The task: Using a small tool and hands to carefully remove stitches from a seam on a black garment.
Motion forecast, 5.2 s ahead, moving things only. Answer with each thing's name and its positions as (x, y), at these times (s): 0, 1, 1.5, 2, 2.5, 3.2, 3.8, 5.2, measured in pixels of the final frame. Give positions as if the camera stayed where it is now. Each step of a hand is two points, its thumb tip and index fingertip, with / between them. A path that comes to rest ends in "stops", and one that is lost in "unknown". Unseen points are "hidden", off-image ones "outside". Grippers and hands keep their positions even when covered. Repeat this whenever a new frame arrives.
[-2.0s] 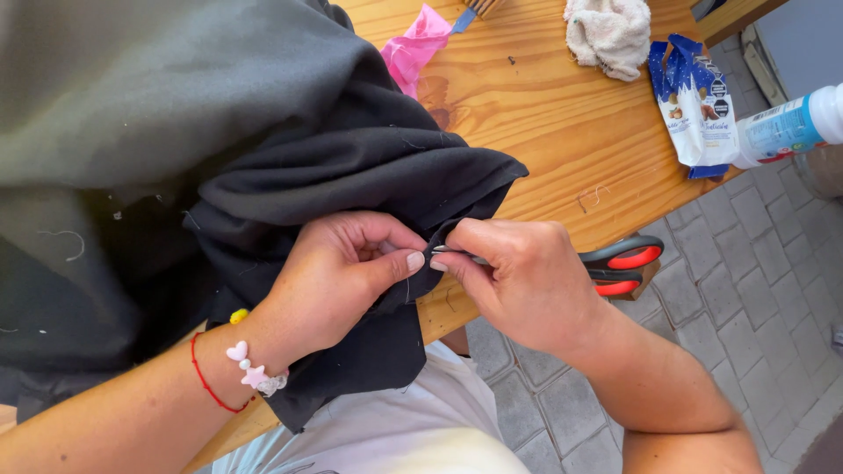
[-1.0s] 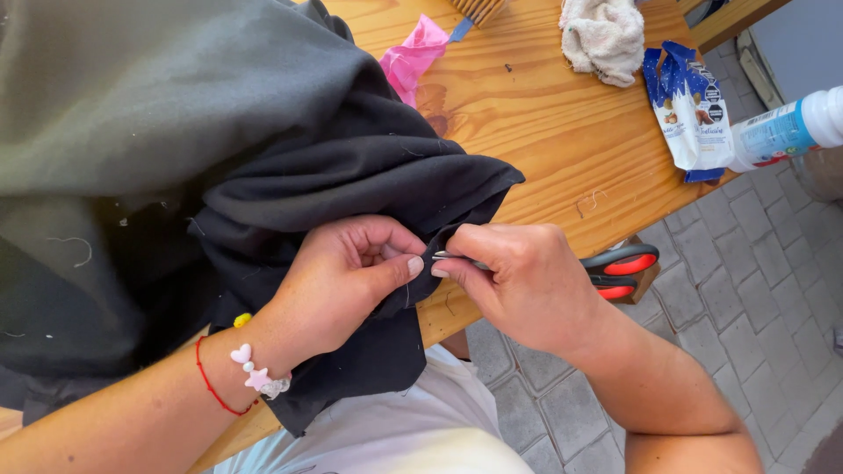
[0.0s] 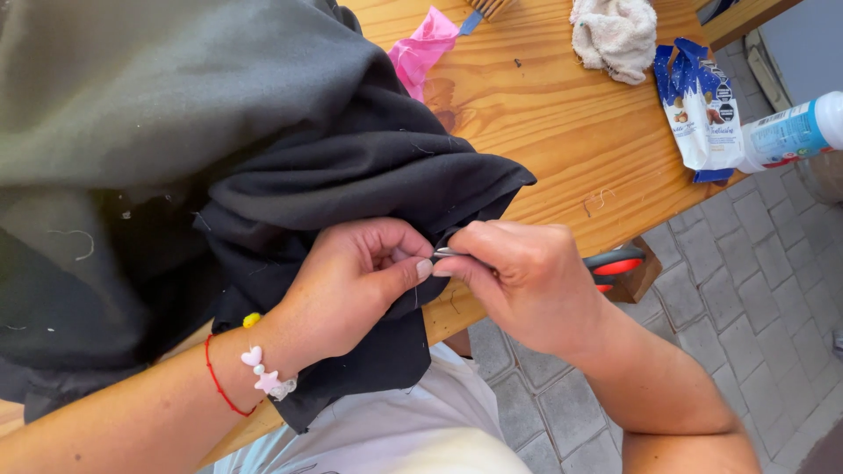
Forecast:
scissors with red and black handles: (553, 265) (569, 265) (563, 267) (568, 244) (566, 244) (573, 246) (574, 243) (559, 251)
right hand: (438, 262)/(468, 270) (477, 257)/(475, 255) (465, 268)/(481, 271) (469, 261)/(487, 274) (452, 265)/(474, 270) (454, 259)/(477, 263) (454, 258)/(474, 264) (441, 259)/(463, 269)

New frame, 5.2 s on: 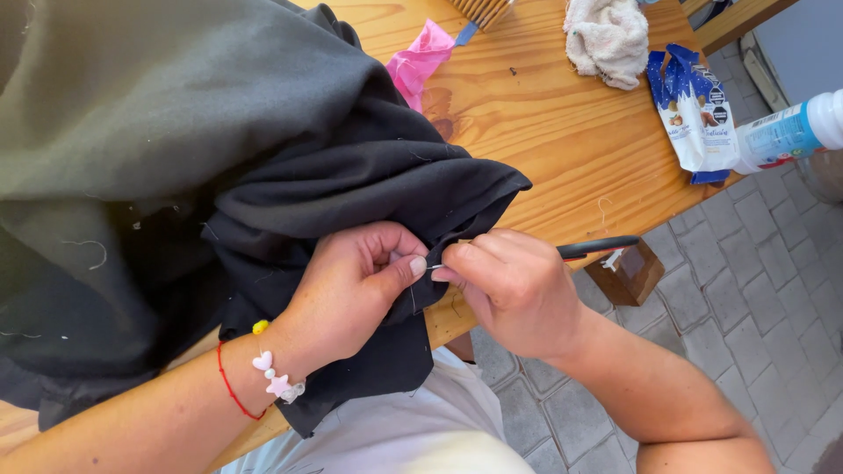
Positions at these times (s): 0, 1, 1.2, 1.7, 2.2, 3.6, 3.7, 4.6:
scissors with red and black handles: (553, 253) (564, 263) (563, 262) (566, 262) (550, 259) (572, 271) (569, 270) (555, 264)
left hand: (422, 261)/(425, 277) (426, 258)/(432, 267) (426, 258)/(432, 267) (427, 258)/(430, 268) (425, 262)/(431, 276) (428, 261)/(433, 271) (427, 260)/(431, 273) (426, 262)/(434, 258)
right hand: (439, 263)/(460, 273) (441, 263)/(478, 272) (441, 263)/(475, 270) (440, 261)/(477, 272) (433, 265)/(454, 270) (443, 261)/(478, 272) (442, 262)/(479, 272) (459, 257)/(446, 263)

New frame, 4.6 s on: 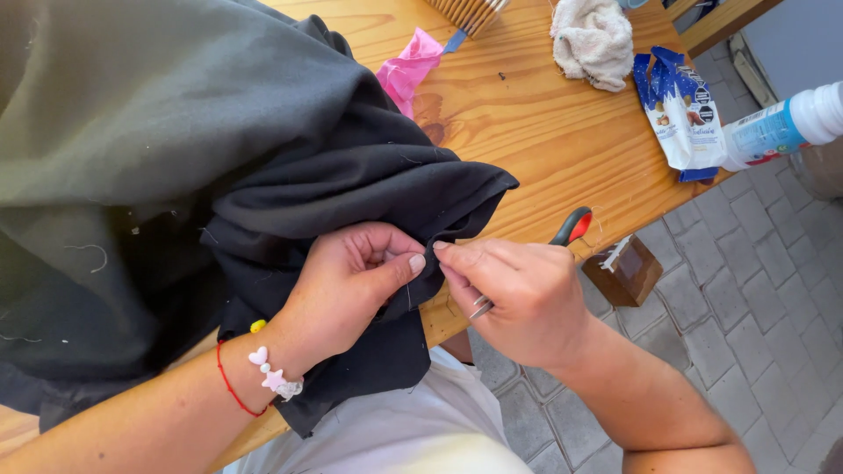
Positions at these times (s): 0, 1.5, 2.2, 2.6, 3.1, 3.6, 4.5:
scissors with red and black handles: (540, 255) (581, 211) stops
left hand: (420, 261)/(428, 258) (415, 229)/(426, 249) (434, 254)/(463, 253) (435, 273)/(450, 236) (440, 273)/(448, 275) (438, 268)/(445, 268) (426, 274)/(419, 283)
right hand: (451, 254)/(437, 260) (529, 188)/(523, 165) (446, 285)/(436, 299) (447, 290)/(442, 280) (449, 281)/(445, 300) stops

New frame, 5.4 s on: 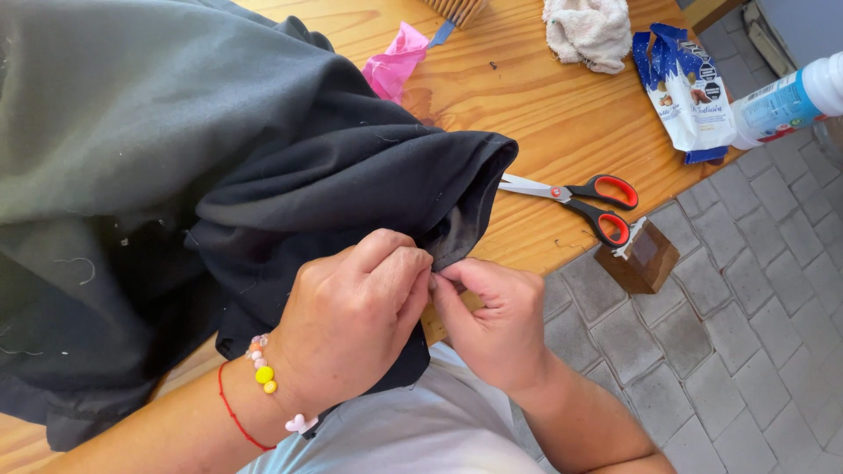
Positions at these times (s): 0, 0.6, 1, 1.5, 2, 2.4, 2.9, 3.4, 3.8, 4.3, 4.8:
left hand: (418, 269)/(421, 271) (387, 263)/(394, 268) (410, 253)/(423, 243) (414, 273)/(419, 290) (414, 267)/(414, 287) (441, 306)/(431, 300) (406, 278)/(420, 265) (410, 255)/(417, 257) (413, 253)/(420, 274) stops
right hand: (437, 275)/(441, 294) (431, 274)/(428, 294) (433, 275)/(433, 292) (438, 278)/(441, 293) (442, 277)/(438, 288) (451, 270)/(455, 291) (447, 245)/(430, 248) (447, 239)/(456, 229) (430, 259)/(422, 263) (431, 261)/(425, 264) (431, 266)/(431, 269)

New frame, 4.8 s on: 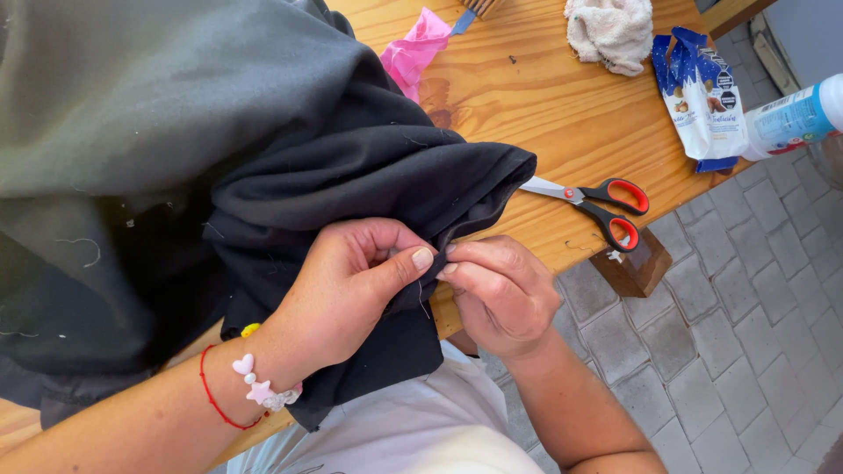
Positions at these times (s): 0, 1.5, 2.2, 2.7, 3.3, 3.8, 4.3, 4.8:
left hand: (433, 252)/(433, 273) (435, 257)/(440, 277) (436, 302)/(425, 306) (440, 301)/(436, 280) (443, 298)/(431, 303) (436, 273)/(431, 264) (409, 258)/(439, 251) (424, 262)/(442, 268)
right hand: (448, 266)/(448, 269) (444, 265)/(461, 231) (465, 279)/(485, 286) (466, 289)/(465, 297) (472, 283)/(468, 285) (478, 285)/(467, 297) (444, 271)/(461, 270) (446, 264)/(451, 251)

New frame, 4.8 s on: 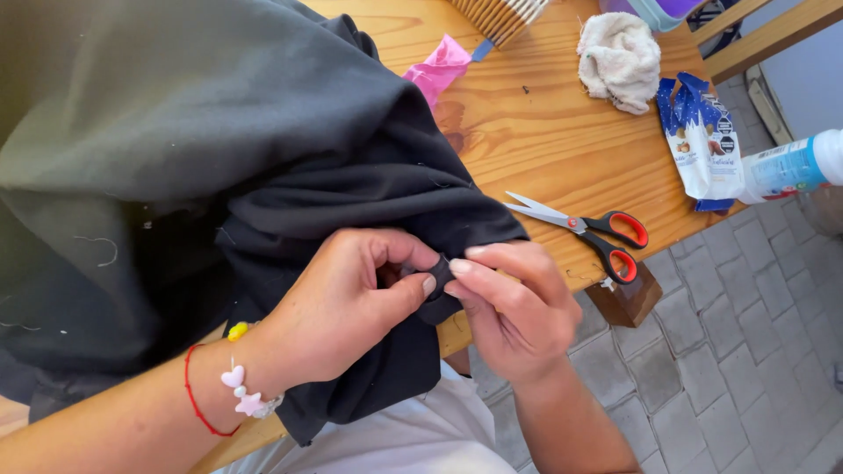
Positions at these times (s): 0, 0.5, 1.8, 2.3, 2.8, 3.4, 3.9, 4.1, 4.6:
left hand: (431, 279)/(448, 286) (427, 280)/(449, 289) (430, 292)/(447, 278) (428, 293)/(444, 276) (433, 297)/(456, 291) stops
right hand: (454, 283)/(460, 270) (445, 281)/(455, 284) (453, 281)/(451, 283) (455, 282)/(448, 283) (449, 283)/(442, 281) (512, 249)/(507, 262) (459, 286)/(445, 287) (471, 288)/(448, 285) (458, 279)/(452, 276)

